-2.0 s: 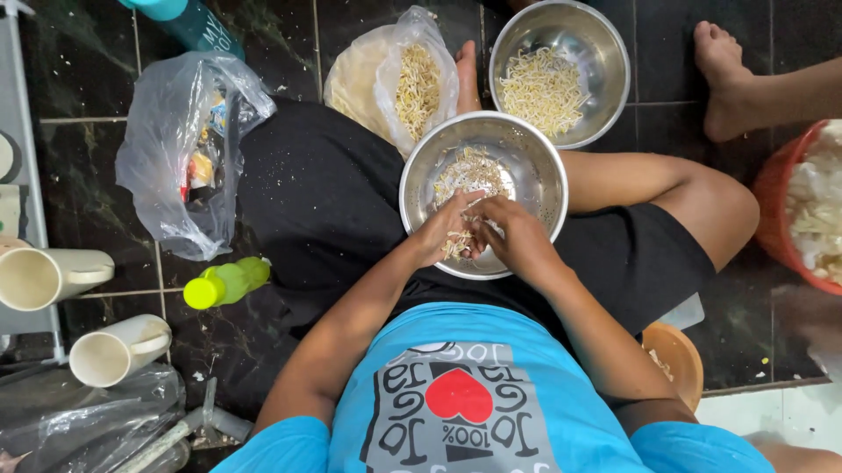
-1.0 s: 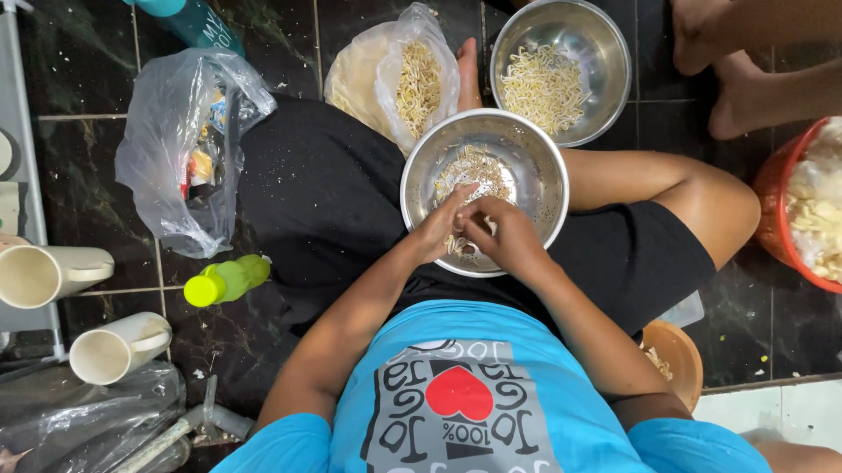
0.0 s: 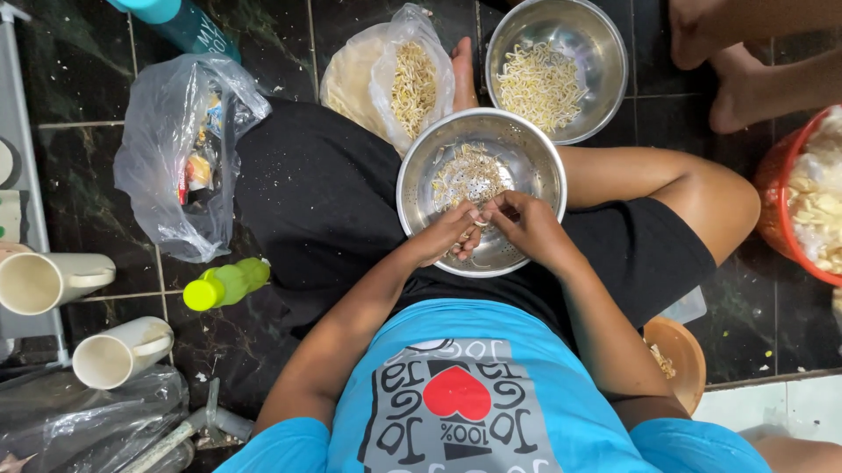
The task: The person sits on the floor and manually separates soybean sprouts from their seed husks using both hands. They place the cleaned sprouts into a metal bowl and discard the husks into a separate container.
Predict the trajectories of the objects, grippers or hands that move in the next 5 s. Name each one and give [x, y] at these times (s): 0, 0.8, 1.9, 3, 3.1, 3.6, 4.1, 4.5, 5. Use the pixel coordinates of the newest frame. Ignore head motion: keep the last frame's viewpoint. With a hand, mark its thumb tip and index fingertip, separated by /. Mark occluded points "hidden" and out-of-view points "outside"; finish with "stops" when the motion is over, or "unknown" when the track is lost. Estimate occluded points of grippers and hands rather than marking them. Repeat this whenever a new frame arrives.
single soybean sprout: [482, 221] [479, 215] [490, 225] [489, 228] [490, 227] [516, 191] hidden hidden hidden
left hand: [476, 211]/[481, 219] [478, 213]/[482, 217] [483, 227]/[483, 230] [486, 229]/[484, 234] [486, 227]/[484, 233] [478, 217]/[484, 221] [468, 207]/[483, 209] [451, 188]/[476, 185] [453, 191]/[463, 181]
right hand: [485, 217]/[484, 213] [483, 223]/[483, 211] [497, 232]/[497, 230] [489, 242]/[489, 223] [489, 241]/[490, 224] [511, 195]/[509, 183] [515, 189]/[510, 180] [535, 165]/[530, 152] [454, 231]/[455, 220]

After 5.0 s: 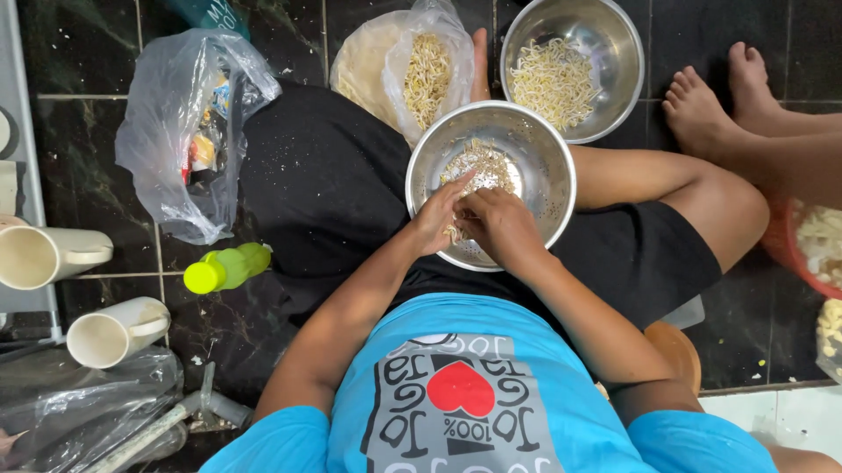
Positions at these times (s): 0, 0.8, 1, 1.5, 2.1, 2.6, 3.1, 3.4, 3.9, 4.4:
small bunch of soybean sprouts: [454, 229] [463, 228] [462, 226] [465, 228] [467, 225] [455, 223] [452, 211] [453, 207] [460, 213] [462, 214]
single soybean sprout: hidden [479, 193] [481, 195] [510, 178] hidden hidden hidden hidden hidden hidden
left hand: [459, 184]/[469, 174] [470, 188]/[489, 191] [473, 197]/[478, 192] [478, 197]/[488, 206] [467, 191]/[484, 202] [441, 170]/[476, 166] [433, 165]/[463, 152] [430, 168]/[457, 153] [440, 171]/[441, 149] [439, 173]/[439, 152]
right hand: [459, 224]/[460, 213] [486, 195]/[491, 190] [486, 196]/[490, 190] [510, 181]/[514, 181] [534, 153]/[531, 150] [469, 224]/[473, 213] [450, 230]/[454, 225] [454, 237]/[461, 228] [472, 211]/[465, 201] [473, 207]/[474, 201]

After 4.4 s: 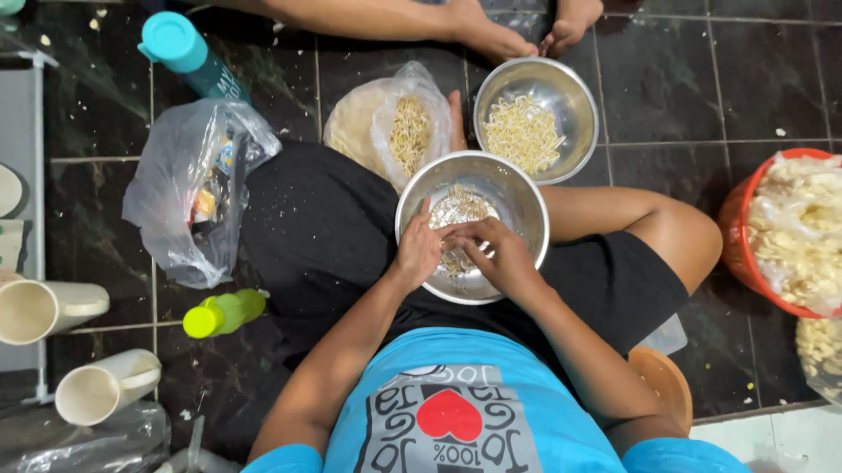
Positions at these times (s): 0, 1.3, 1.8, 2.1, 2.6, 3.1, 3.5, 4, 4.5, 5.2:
left hand: [426, 214]/[426, 195] [454, 231]/[443, 200] [458, 235]/[437, 200] [462, 239]/[442, 199] [460, 237]/[439, 198] [460, 245]/[436, 200] [458, 251]/[440, 191] [441, 224]/[432, 193] [438, 220]/[420, 187] [430, 221]/[420, 190]
right hand: [458, 241]/[459, 236] [465, 229]/[463, 225] [468, 235]/[471, 233] [468, 234]/[468, 235] [496, 221]/[497, 216] [471, 240]/[471, 246] [544, 178]/[528, 191] [567, 155]/[568, 142] [474, 248]/[468, 244] [491, 242]/[487, 234]

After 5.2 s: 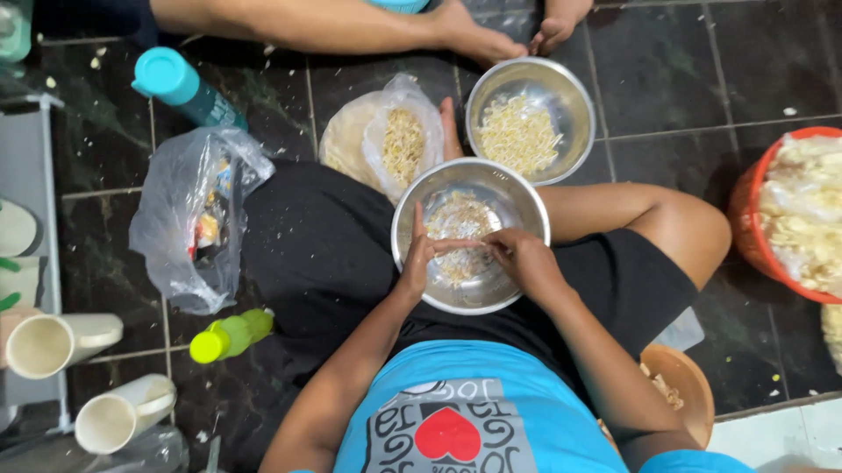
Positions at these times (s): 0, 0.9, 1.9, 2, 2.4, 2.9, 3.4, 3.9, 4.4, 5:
left hand: [426, 234]/[415, 203] [462, 247]/[440, 205] [465, 248]/[437, 202] [466, 246]/[437, 201] [458, 243]/[433, 201] [461, 245]/[443, 206] [466, 248]/[438, 203] [467, 248]/[436, 205] [470, 254]/[436, 206] [461, 248]/[424, 207]
right hand: [489, 251]/[485, 244] [477, 250]/[469, 252] [477, 251]/[474, 246] [478, 247]/[473, 243] [479, 242]/[469, 235] [470, 251]/[465, 252] [474, 252]/[470, 249] [475, 254]/[467, 243] [477, 259]/[472, 257] [506, 221]/[504, 215]

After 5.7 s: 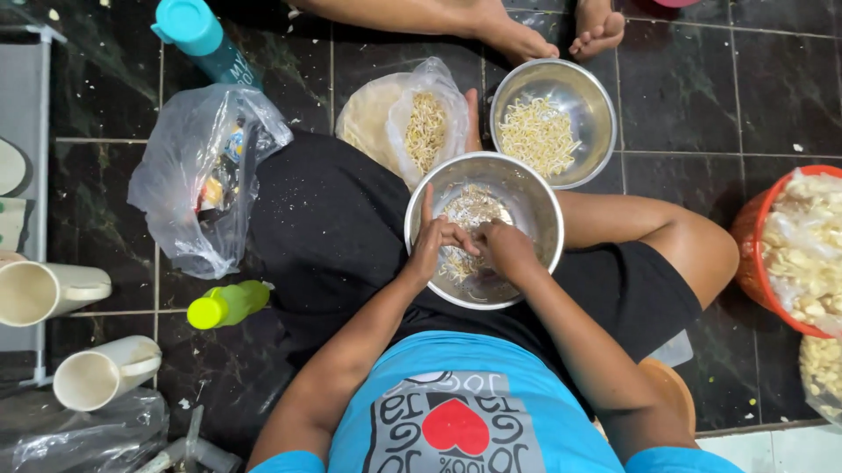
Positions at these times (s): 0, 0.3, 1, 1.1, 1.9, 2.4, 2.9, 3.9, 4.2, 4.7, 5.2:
single soybean sprout: hidden hidden hidden [482, 229] [475, 234] [470, 241] [474, 245] [475, 242] [488, 233] hidden hidden
left hand: [442, 215]/[430, 185] [443, 220]/[429, 190] [467, 233]/[468, 214] [469, 234]/[474, 223] [468, 234]/[472, 231] [470, 244]/[473, 240] [471, 249]/[474, 245] [474, 248]/[473, 243] [474, 251]/[475, 245] [444, 230]/[456, 205] [445, 226]/[454, 200]
right hand: [479, 245]/[481, 240] [484, 245]/[483, 237] [488, 239]/[491, 234] [486, 240]/[487, 237] [498, 241]/[490, 232] [487, 244]/[489, 243] [488, 246]/[491, 246] [481, 242]/[482, 233] [492, 236]/[488, 225] [479, 211]/[470, 206] [470, 225]/[474, 221]

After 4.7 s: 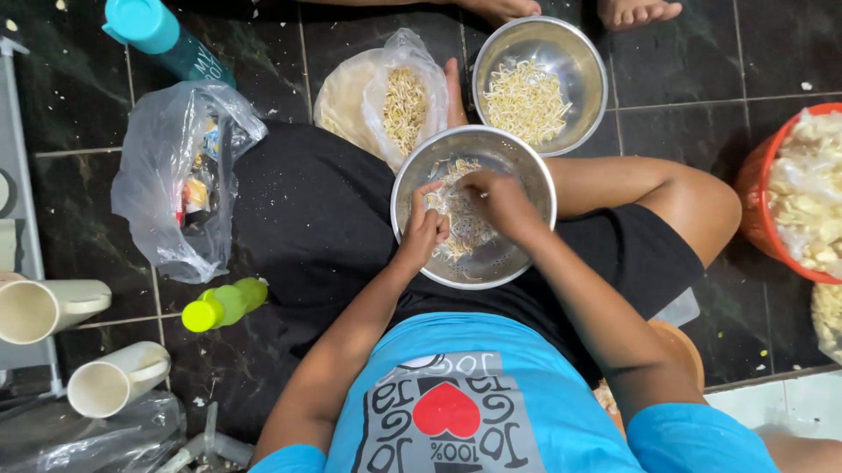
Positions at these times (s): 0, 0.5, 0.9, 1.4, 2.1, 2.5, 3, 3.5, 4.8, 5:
left hand: [432, 212]/[441, 185] [432, 208]/[439, 180] [444, 213]/[456, 194] [451, 219]/[461, 207] [448, 216]/[456, 211] [450, 219]/[459, 217] [453, 223]/[460, 224] [455, 223]/[465, 223] [424, 202]/[435, 184] [431, 205]/[445, 189]
right hand: [468, 189]/[458, 184] [460, 204]/[464, 199] [469, 215]/[465, 203] [461, 206]/[461, 200] [467, 216]/[471, 211] [463, 220]/[470, 218] [471, 225]/[474, 224] [467, 225]/[464, 213] [458, 212]/[458, 204] [476, 220]/[476, 204]

